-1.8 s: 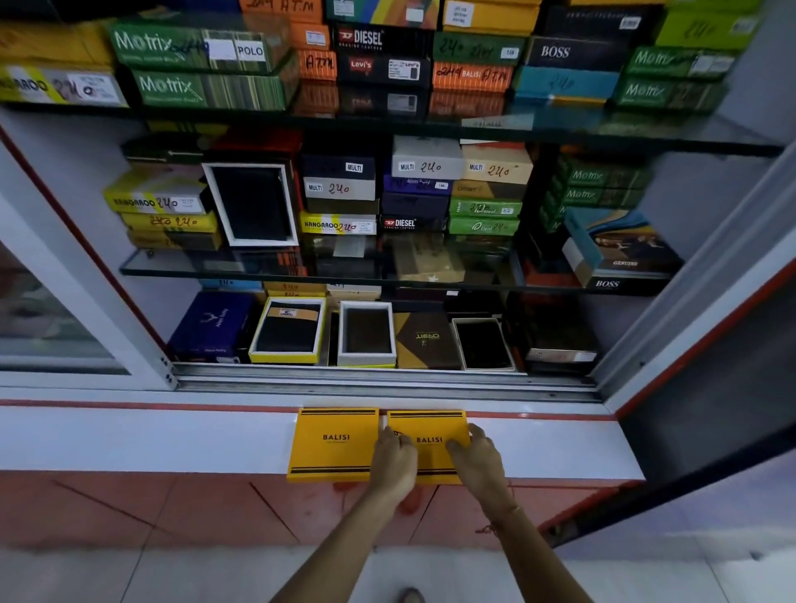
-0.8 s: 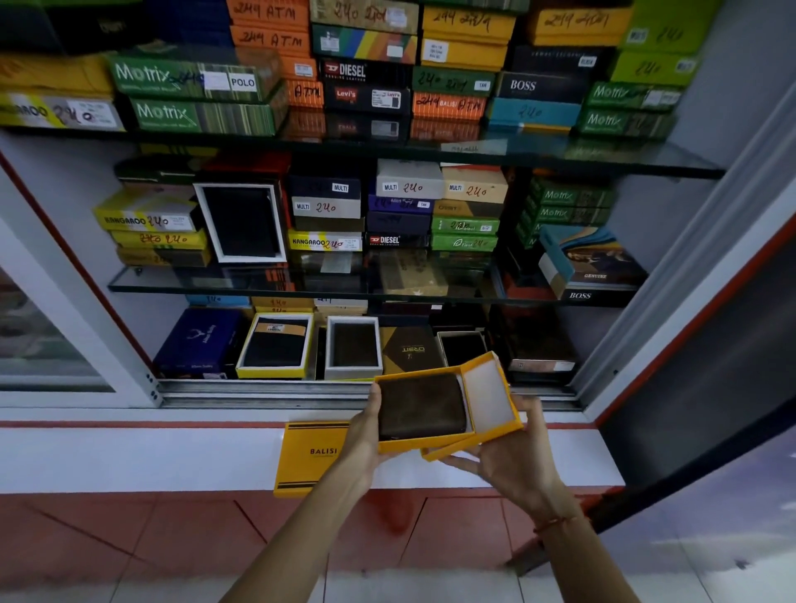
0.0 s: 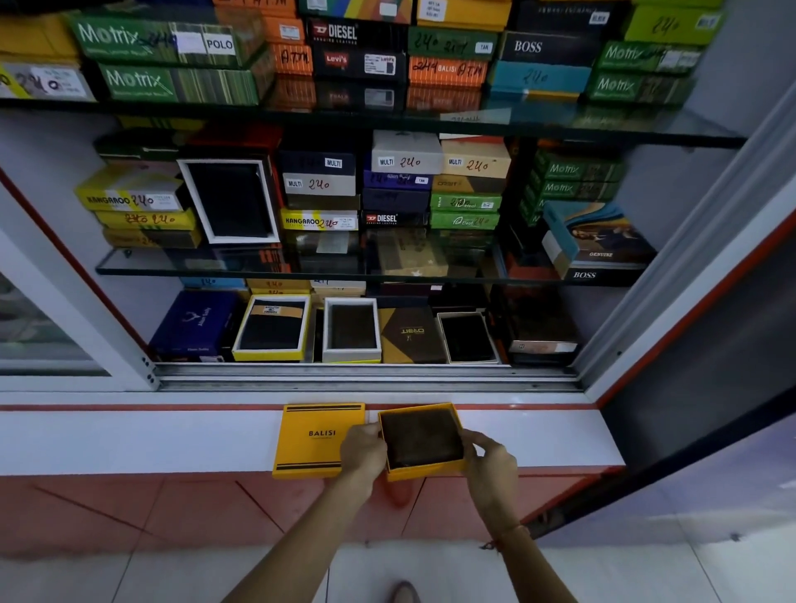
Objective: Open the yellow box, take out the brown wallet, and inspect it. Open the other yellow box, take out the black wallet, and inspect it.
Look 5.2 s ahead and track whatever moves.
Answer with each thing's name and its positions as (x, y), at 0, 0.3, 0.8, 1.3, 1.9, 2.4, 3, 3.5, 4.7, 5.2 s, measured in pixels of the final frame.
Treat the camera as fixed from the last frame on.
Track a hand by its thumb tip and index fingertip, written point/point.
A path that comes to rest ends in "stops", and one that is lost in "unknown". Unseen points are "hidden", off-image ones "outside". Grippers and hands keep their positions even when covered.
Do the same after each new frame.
yellow Balisi wallet box: (318, 439) (318, 439) (318, 439) (318, 439) (318, 439) (318, 439) (318, 439) (318, 439) (312, 430) (317, 396)
brown zip wallet: (422, 436) (411, 429) (401, 384) (359, 398) (347, 387) (234, 348) (302, 337) (396, 429) (340, 483) (340, 483)
left hand: (381, 434)/(399, 439) (381, 452)/(391, 424) (396, 390)/(364, 352) (383, 366)/(351, 359) (337, 376)/(339, 355) (271, 351)/(325, 328) (359, 331)/(345, 314) (402, 440)/(398, 406) (279, 419)/(305, 437) (255, 377)/(293, 388)
right hand: (467, 439)/(458, 431) (430, 426)/(442, 421) (459, 360)/(447, 369) (395, 381)/(405, 375) (443, 358)/(432, 358) (367, 350)/(350, 349) (358, 343)/(354, 342) (407, 434)/(407, 435) (281, 436)/(351, 407) (395, 357)/(357, 374)

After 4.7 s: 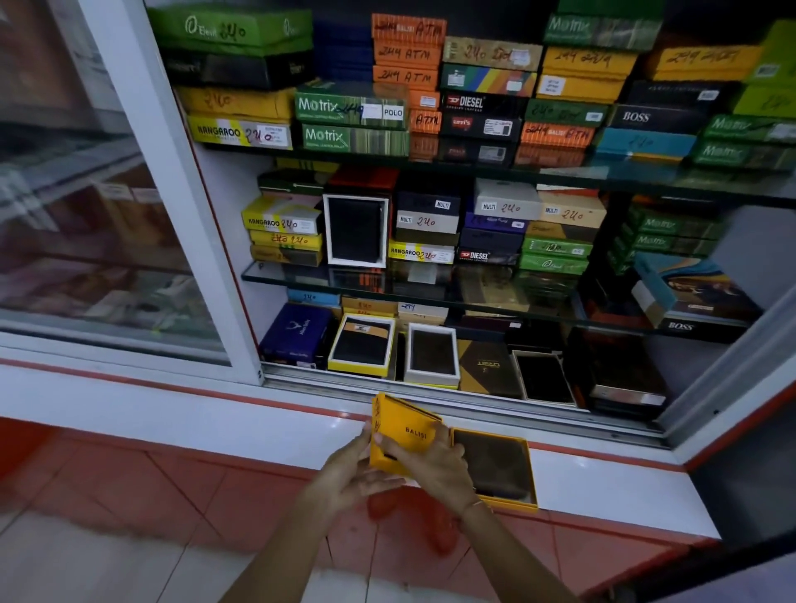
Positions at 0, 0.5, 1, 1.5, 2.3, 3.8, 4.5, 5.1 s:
yellow Balisi wallet box: (405, 438) (421, 404) (417, 417) (396, 454) stops
black zip wallet: hidden (400, 403) (414, 412) (396, 451) (410, 389) (382, 343) (396, 450) (407, 450)
left hand: (370, 424)/(389, 446) (359, 382)/(386, 398) (376, 399)/(396, 414) (358, 438)/(359, 432) (394, 424)/(376, 367) (361, 372)/(353, 346) (374, 476)/(376, 443) (401, 469)/(388, 439)
right hand: (380, 437)/(433, 425) (493, 379)/(450, 392) (461, 417)/(433, 421) (426, 466)/(429, 455) (442, 381)/(441, 383) (424, 338)/(424, 333) (408, 461)/(407, 464) (415, 473)/(422, 447)

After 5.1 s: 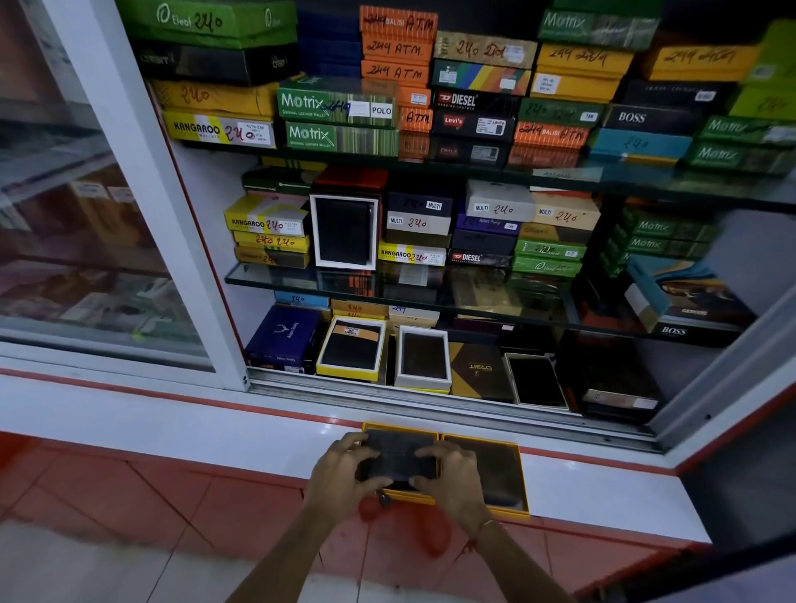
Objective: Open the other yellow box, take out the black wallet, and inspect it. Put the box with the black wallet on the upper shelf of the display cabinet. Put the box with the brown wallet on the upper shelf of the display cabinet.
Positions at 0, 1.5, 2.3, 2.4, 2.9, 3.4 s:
yellow Balisi wallet box: (486, 475) (486, 475) (486, 475) (486, 475) (486, 478) (542, 370)
yellow Balisi wallet box: (398, 463) (440, 247) stops
brown zip wallet: (489, 472) (489, 472) (489, 472) (489, 472) (487, 475) (547, 365)
black zip wallet: (398, 458) (439, 249) stops
left hand: (391, 477)/(378, 446) (419, 257)/(409, 252) (417, 281)/(411, 283) (426, 322)/(423, 331) (469, 472)/(450, 472) (518, 374)/(503, 369)
right hand: (406, 482)/(413, 454) (471, 258)/(484, 233) (498, 287)/(502, 284) (516, 318)/(517, 323) (506, 478)/(516, 478) (569, 371)/(582, 361)

